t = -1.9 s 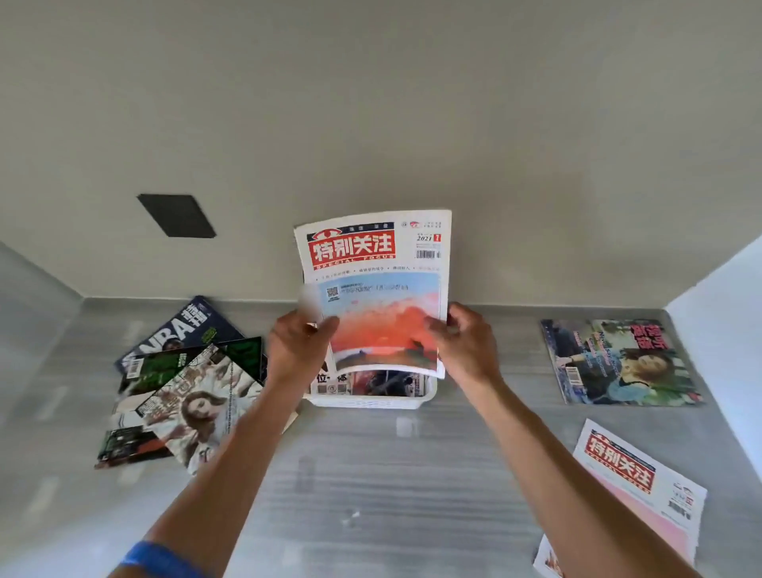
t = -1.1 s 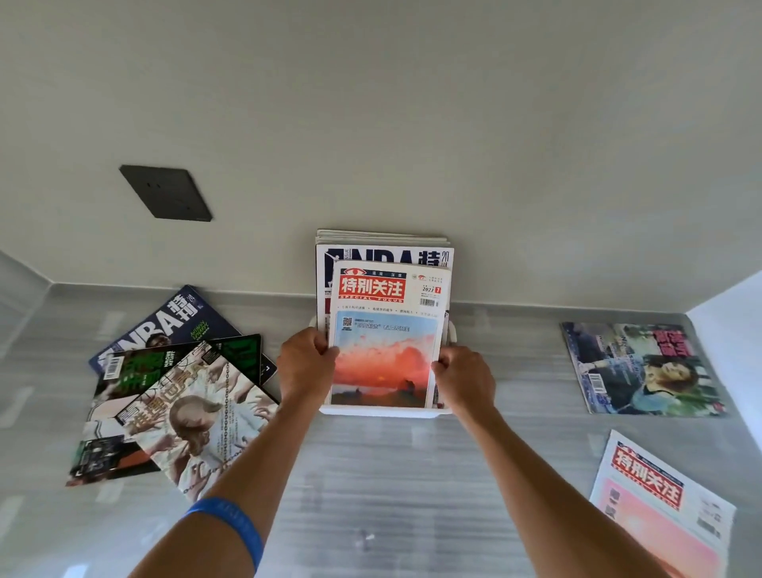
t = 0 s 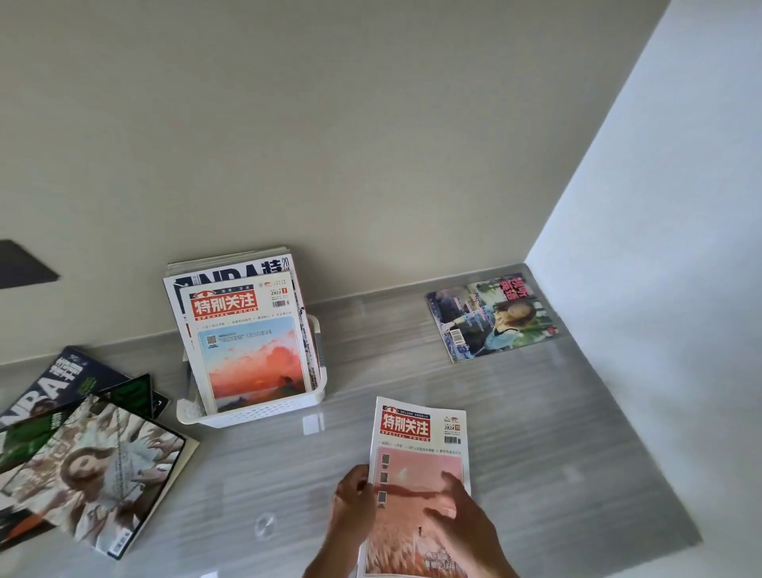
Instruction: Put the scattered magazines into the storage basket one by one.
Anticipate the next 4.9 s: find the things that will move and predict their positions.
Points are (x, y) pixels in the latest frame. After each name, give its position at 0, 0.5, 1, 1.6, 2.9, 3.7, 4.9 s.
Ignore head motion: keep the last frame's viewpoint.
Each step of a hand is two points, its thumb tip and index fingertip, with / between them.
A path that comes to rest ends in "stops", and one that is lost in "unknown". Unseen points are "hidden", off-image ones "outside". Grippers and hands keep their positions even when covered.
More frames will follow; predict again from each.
magazine with pink field cover: (417, 491) (349, 406) (285, 372) (242, 313) (239, 342) (239, 342) hidden
magazine with woman surrounded by hands on cover: (98, 474) (98, 474) (98, 474) (98, 474) (72, 459) (233, 478) (247, 339)
green and black NBA magazine: (36, 441) (36, 441) (36, 441) (36, 441) (36, 441) (36, 441) (48, 461)
left hand: (364, 484)/(385, 473) (281, 440)/(291, 415) (221, 400)/(219, 386) (173, 324)/(173, 314) (32, 523)/(9, 509) (181, 507)/(178, 505) (150, 472)/(139, 458)
right hand: (422, 513)/(440, 471) (396, 413)/(385, 407) (335, 369)/(338, 363) (291, 308)/(287, 310) (217, 453)/(211, 423) (279, 467)/(266, 477) (243, 434)/(235, 401)

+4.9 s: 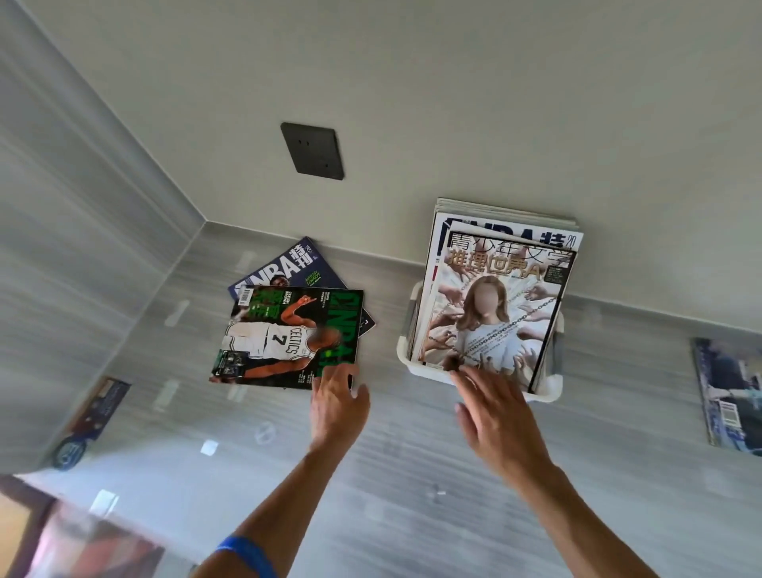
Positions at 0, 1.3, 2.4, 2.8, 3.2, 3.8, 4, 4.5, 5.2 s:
green and black NBA magazine: (289, 338) (390, 559) (416, 443) (503, 260) (485, 305) (428, 233) stops
navy NBA Wolves magazine: (292, 273) (292, 273) (292, 273) (292, 273) (292, 273) (292, 273) (292, 273) (302, 313) (392, 341)
left hand: (360, 391)/(352, 372) (356, 480)/(349, 481) (351, 436)/(364, 418) (418, 258)/(433, 237) (416, 297)/(420, 287) (341, 422)/(321, 380) (310, 388)/(296, 370) (298, 365)/(287, 363) (325, 439)/(329, 405)
right hand: (464, 409)/(464, 371) (474, 567)/(493, 533) (477, 454)/(476, 450) (569, 282)/(565, 272) (548, 309)/(561, 288) (421, 424)/(446, 355) (420, 426)/(442, 354) (419, 427)/(451, 355) (447, 351)/(443, 326)

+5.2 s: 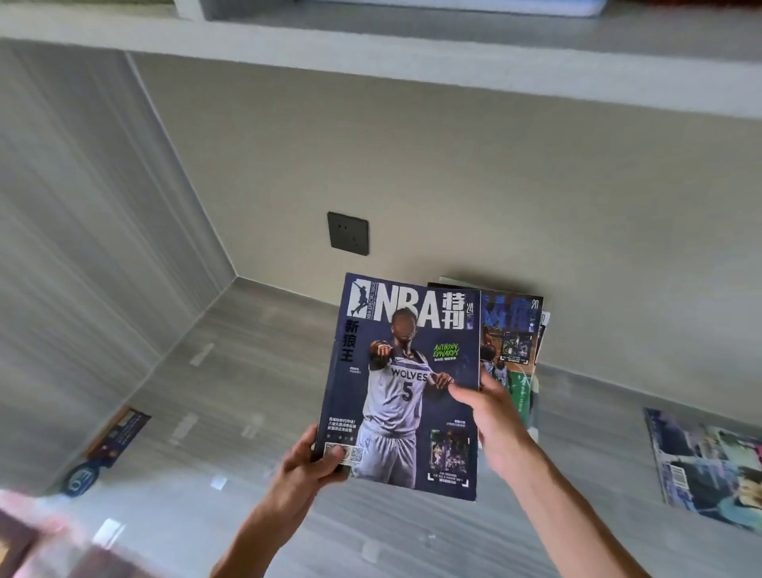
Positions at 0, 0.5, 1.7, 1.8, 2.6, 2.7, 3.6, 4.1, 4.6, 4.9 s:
navy NBA Wolves magazine: (402, 385) (500, 375) (465, 354) stops
magazine with pink title and woman in blue: (712, 470) (712, 470) (712, 470) (712, 470) (626, 548) (628, 552) (556, 434) (464, 359) (465, 380) (470, 446)
white plastic storage basket: (531, 429) (531, 429) (531, 429) (531, 429) (531, 429) (531, 429) (531, 429) (531, 429) (469, 447) (478, 537)
stack of magazines with white NBA cover: (476, 284) (476, 284) (476, 284) (476, 284) (476, 284) (476, 284) (476, 284) (476, 284) (476, 284) (494, 359)
left hand: (350, 457)/(352, 431) (432, 417)/(437, 392) (574, 502)/(587, 493) (586, 534)/(594, 491) (602, 517)/(582, 489) (618, 518)/(601, 504) (500, 439)/(489, 443) (433, 406)/(437, 393) (436, 457)/(439, 441) (439, 533)/(441, 522)
right hand: (450, 390)/(448, 370) (555, 397)/(550, 374) (656, 517)/(666, 495) (669, 517)/(681, 492) outside outside (588, 471)/(584, 431) (499, 429)/(498, 409) (504, 497)/(495, 467) outside/(504, 548)

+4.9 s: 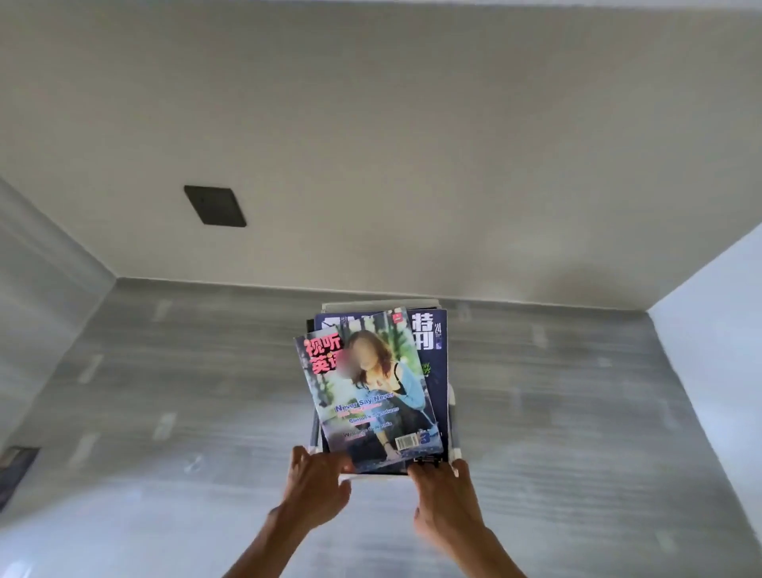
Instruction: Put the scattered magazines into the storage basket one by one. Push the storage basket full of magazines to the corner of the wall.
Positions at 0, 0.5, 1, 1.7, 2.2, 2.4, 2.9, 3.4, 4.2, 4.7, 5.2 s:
navy NBA Wolves magazine: (431, 364) (380, 334) (388, 388) (400, 406) (388, 353) (387, 351) (384, 352) (388, 399) (433, 397) (425, 385) (317, 359)
magazine with pink title and woman in blue: (370, 391) (388, 406) (390, 416) (399, 436) (394, 415) (388, 417) (385, 415) (389, 443) (401, 439) (389, 431) (305, 425)
white plastic storage basket: (381, 467) (387, 475) (387, 475) (387, 475) (387, 475) (387, 475) (387, 475) (387, 475) (387, 475) (384, 479) (327, 473)
stack of magazines with white NBA cover: (381, 306) (378, 316) (389, 353) (393, 366) (387, 320) (384, 318) (384, 319) (387, 365) (399, 364) (390, 354) (263, 362)
left hand: (350, 476)/(353, 465) (352, 381)/(328, 359) (356, 414)/(327, 362) (358, 438)/(344, 387) (312, 466)/(330, 432) (319, 465)/(331, 438) (363, 372)/(335, 325) (343, 417)/(326, 352) (409, 409)/(419, 341) (395, 392)/(403, 331) (291, 386)/(265, 329)
right hand: (424, 501)/(412, 469) (404, 378)/(428, 349) (414, 406)/(435, 371) (419, 429)/(426, 402) (418, 421)/(435, 384) (423, 457)/(444, 414) (407, 377)/(422, 359) (417, 445)/(426, 410) (394, 477)/(391, 486) (388, 485)/(383, 487) (349, 465)/(347, 466)

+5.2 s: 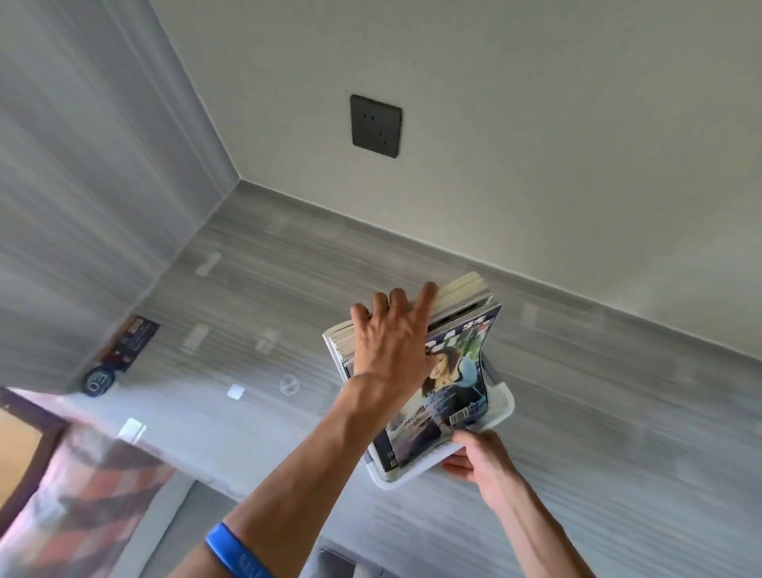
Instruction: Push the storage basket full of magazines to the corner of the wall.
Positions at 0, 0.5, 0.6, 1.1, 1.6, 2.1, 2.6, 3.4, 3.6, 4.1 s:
navy NBA Wolves magazine: (462, 328) (337, 289) (299, 276) (151, 255) (71, 241) (13, 271) (27, 277) (14, 272) (10, 266) outside
magazine with pink title and woman in blue: (435, 393) (323, 355) (286, 342) (144, 317) (69, 299) (38, 299) (57, 305) (30, 291) (30, 292) (21, 292)
white plastic storage basket: (441, 447) (339, 399) (301, 385) (157, 349) (64, 324) (80, 331) (55, 320) (55, 320) (55, 320) (117, 331)
stack of magazines with white NBA cover: (411, 315) (279, 288) (240, 278) (92, 260) (6, 254) outside outside outside outside outside
left hand: (434, 350)/(428, 281) (319, 311)/(288, 253) (285, 301)/(254, 245) (133, 277)/(91, 218) (53, 271)/(3, 216) (1, 359)/outside (68, 356)/(8, 350) (49, 332)/outside (38, 332)/(13, 326) (20, 367)/(27, 343)
right hand: (449, 440)/(445, 440) (353, 398)/(358, 384) (330, 386)/(334, 375) (212, 350)/(217, 346) (143, 325)/(145, 321) (144, 296)/(180, 295) (125, 276)/(108, 261) (108, 275)/(85, 233) (99, 279)/(74, 236) (121, 375)/(125, 364)

